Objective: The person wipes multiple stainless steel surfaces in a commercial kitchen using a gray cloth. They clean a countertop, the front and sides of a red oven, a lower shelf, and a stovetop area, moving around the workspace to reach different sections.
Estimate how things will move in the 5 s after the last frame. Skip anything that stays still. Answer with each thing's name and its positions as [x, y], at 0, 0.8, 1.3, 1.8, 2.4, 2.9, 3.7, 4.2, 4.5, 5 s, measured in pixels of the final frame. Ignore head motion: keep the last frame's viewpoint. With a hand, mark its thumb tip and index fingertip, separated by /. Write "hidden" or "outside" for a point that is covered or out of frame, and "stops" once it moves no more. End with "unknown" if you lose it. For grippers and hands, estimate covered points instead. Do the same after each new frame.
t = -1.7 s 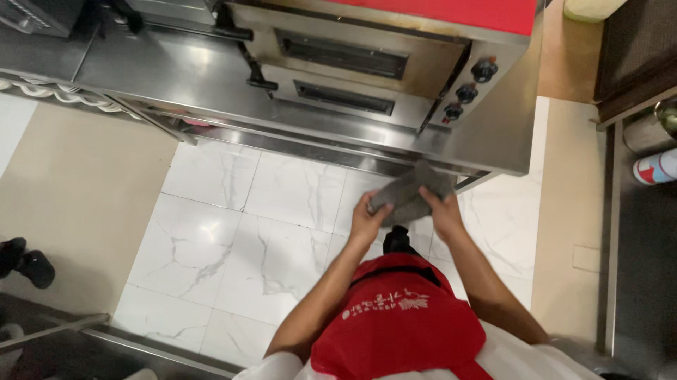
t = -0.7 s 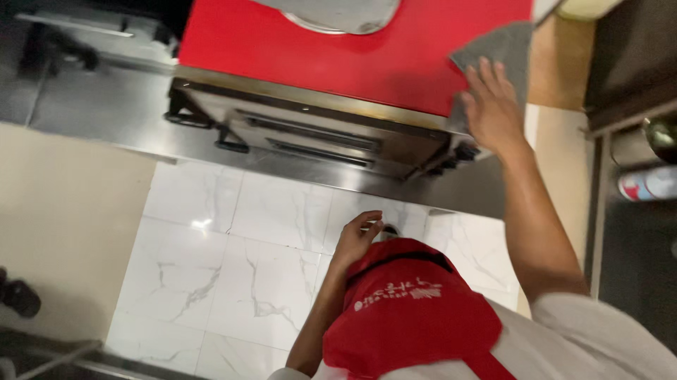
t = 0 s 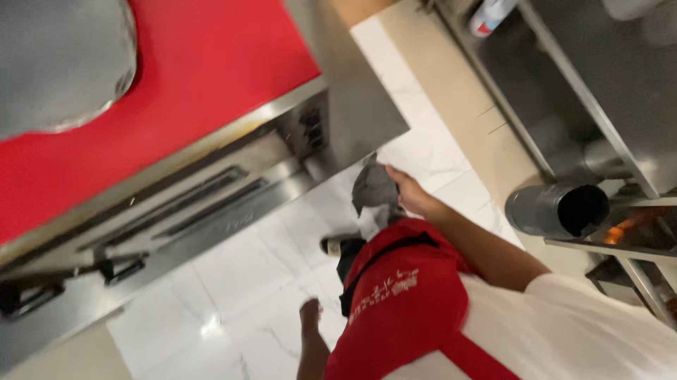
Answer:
gray cloth: [373, 188] [609, 210] [631, 139] outside outside outside [545, 98] [535, 248] [619, 224] [671, 293]
left hand: [318, 286]/[319, 286] [547, 207]/[545, 200] [614, 143]/[615, 137] outside [640, 40]/[636, 38] [517, 2]/[513, 4] [545, 20]/[543, 24] [609, 130]/[604, 135] [621, 208]/[613, 210] [662, 295]/[638, 296]
right hand: [390, 163]/[374, 167] [642, 202]/[616, 189] [671, 139]/[648, 131] outside outside outside [548, 93]/[546, 99] [547, 248]/[549, 252] [615, 234]/[614, 231] outside

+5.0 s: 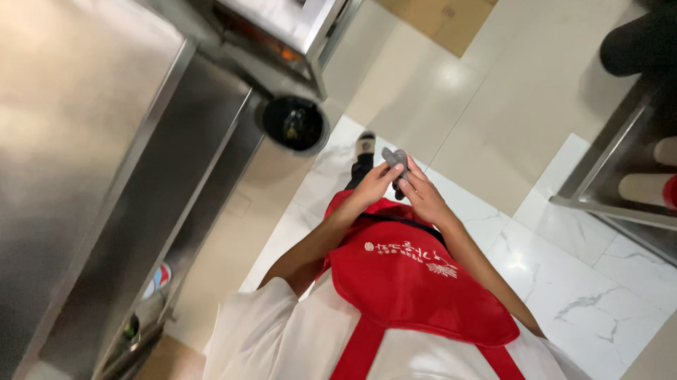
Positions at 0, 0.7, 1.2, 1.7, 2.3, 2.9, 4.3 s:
gray cloth: [396, 167] [484, 29] outside outside outside outside outside
left hand: [399, 167]/[403, 168] [487, 40]/[480, 45] outside outside outside outside outside
right hand: [401, 183]/[396, 166] [510, 46]/[506, 40] outside outside outside outside outside

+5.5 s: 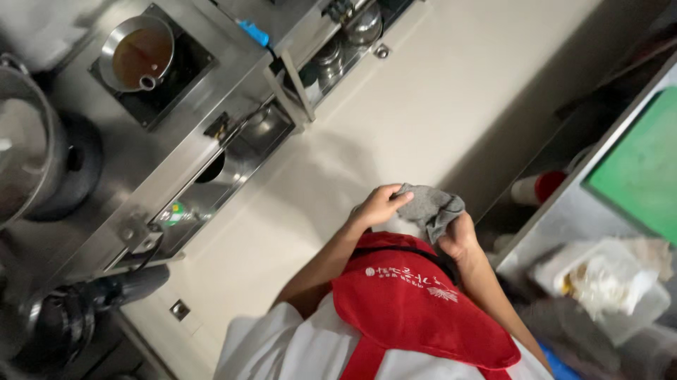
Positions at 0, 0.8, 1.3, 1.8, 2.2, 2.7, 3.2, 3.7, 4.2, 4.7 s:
gray cloth: [429, 208] [437, 22] outside outside [290, 7] outside outside [270, 3] [263, 24] [244, 15]
blue long-necked gas lighter: [251, 31] [251, 31] [251, 31] [251, 31] [251, 31] [251, 31] [251, 31] [249, 27] [237, 47] [226, 52]
left hand: [412, 195]/[405, 201] [412, 12]/[413, 15] [339, 6]/[356, 9] [273, 5]/[261, 15] outside outside outside [256, 17]/[242, 26] [248, 43]/[239, 53] [236, 50]/[229, 63]
right hand: [449, 194]/[429, 193] [477, 10]/[472, 16] outside outside outside outside outside [275, 2]/outside [289, 42]/[269, 35] [264, 41]/[253, 36]

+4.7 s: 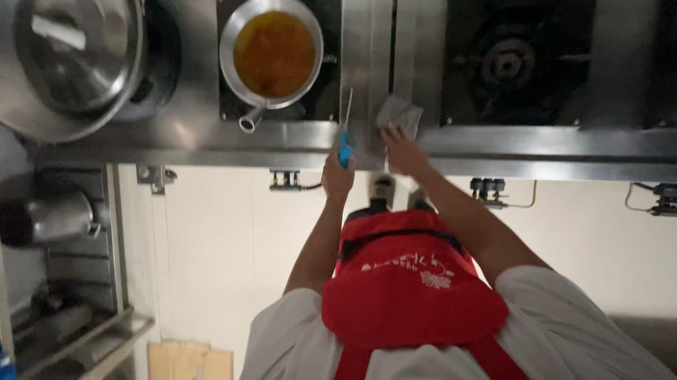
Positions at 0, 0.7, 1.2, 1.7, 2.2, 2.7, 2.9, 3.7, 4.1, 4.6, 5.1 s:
gray cloth: [399, 117] [443, 150] [450, 207] [521, 337] outside outside outside outside outside outside outside
blue long-necked gas lighter: [345, 145] [363, 136] [371, 153] hidden hidden hidden hidden hidden hidden hidden hidden
left hand: [353, 156]/[338, 153] [368, 149]/[352, 136] [446, 215]/[455, 200] [517, 332]/[522, 327] outside outside outside outside outside outside outside
right hand: [388, 159]/[386, 142] [432, 173]/[433, 158] [457, 216]/[459, 209] [511, 342]/[520, 337] outside outside outside outside outside outside outside

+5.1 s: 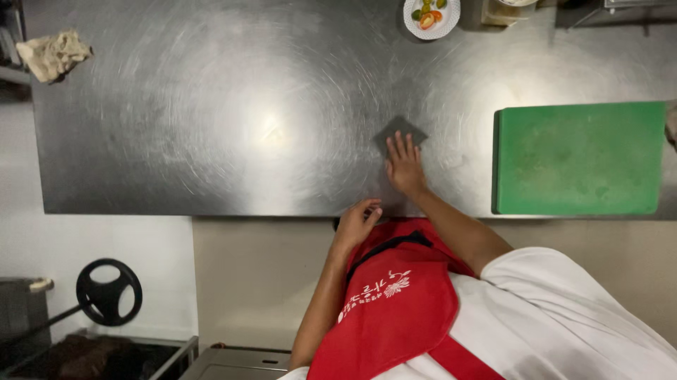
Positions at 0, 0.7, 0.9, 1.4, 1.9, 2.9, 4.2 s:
gray cloth: [400, 138] [459, 51] [462, 43] outside outside outside outside
small white plate with limes and tomato: [432, 15] [432, 15] [426, 22] [406, 17] [373, 40] [374, 73] [358, 112]
left hand: [380, 211]/[380, 201] [415, 80]/[411, 75] [413, 46]/[407, 49] [392, 47]/[385, 48] [360, 73]/[353, 74] [358, 102]/[355, 99] [349, 137]/[343, 136]
right hand: [390, 162]/[392, 138] [432, 71]/[446, 48] [433, 61]/[445, 39] [434, 11]/outside outside [388, 3]/outside [379, 21]/outside

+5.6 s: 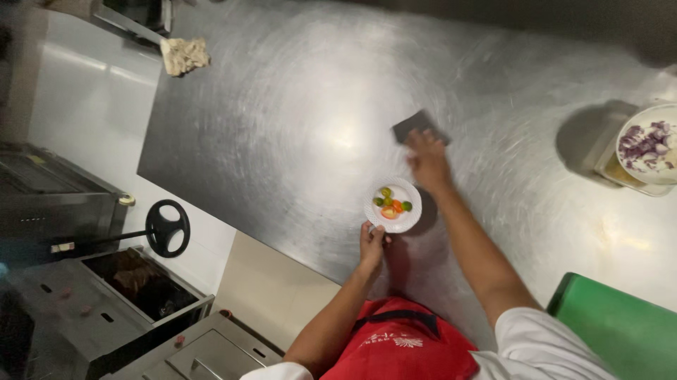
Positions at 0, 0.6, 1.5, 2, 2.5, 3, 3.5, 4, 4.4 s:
gray cloth: [419, 130] [493, 129] [420, 274] [407, 299] [447, 285] [566, 244] [423, 243] [350, 267] [359, 301]
small white plate with limes and tomato: [392, 205] [415, 210] [390, 232] [357, 236] [347, 239] [363, 235] [369, 224] [344, 228] [353, 250]
left hand: [382, 228]/[378, 221] [401, 229]/[399, 226] [372, 240]/[371, 232] [337, 246]/[337, 240] [330, 247]/[331, 245] [347, 248]/[347, 245] [355, 236]/[356, 230] [327, 236]/[330, 230] [336, 255]/[339, 249]
right hand: [410, 156]/[413, 136] [477, 153]/[486, 139] [405, 282]/[413, 272] [391, 294]/[401, 295] [430, 282]/[451, 273] [543, 236]/[572, 232] [413, 249]/[415, 230] [348, 281]/[346, 263] [363, 312]/[359, 294]

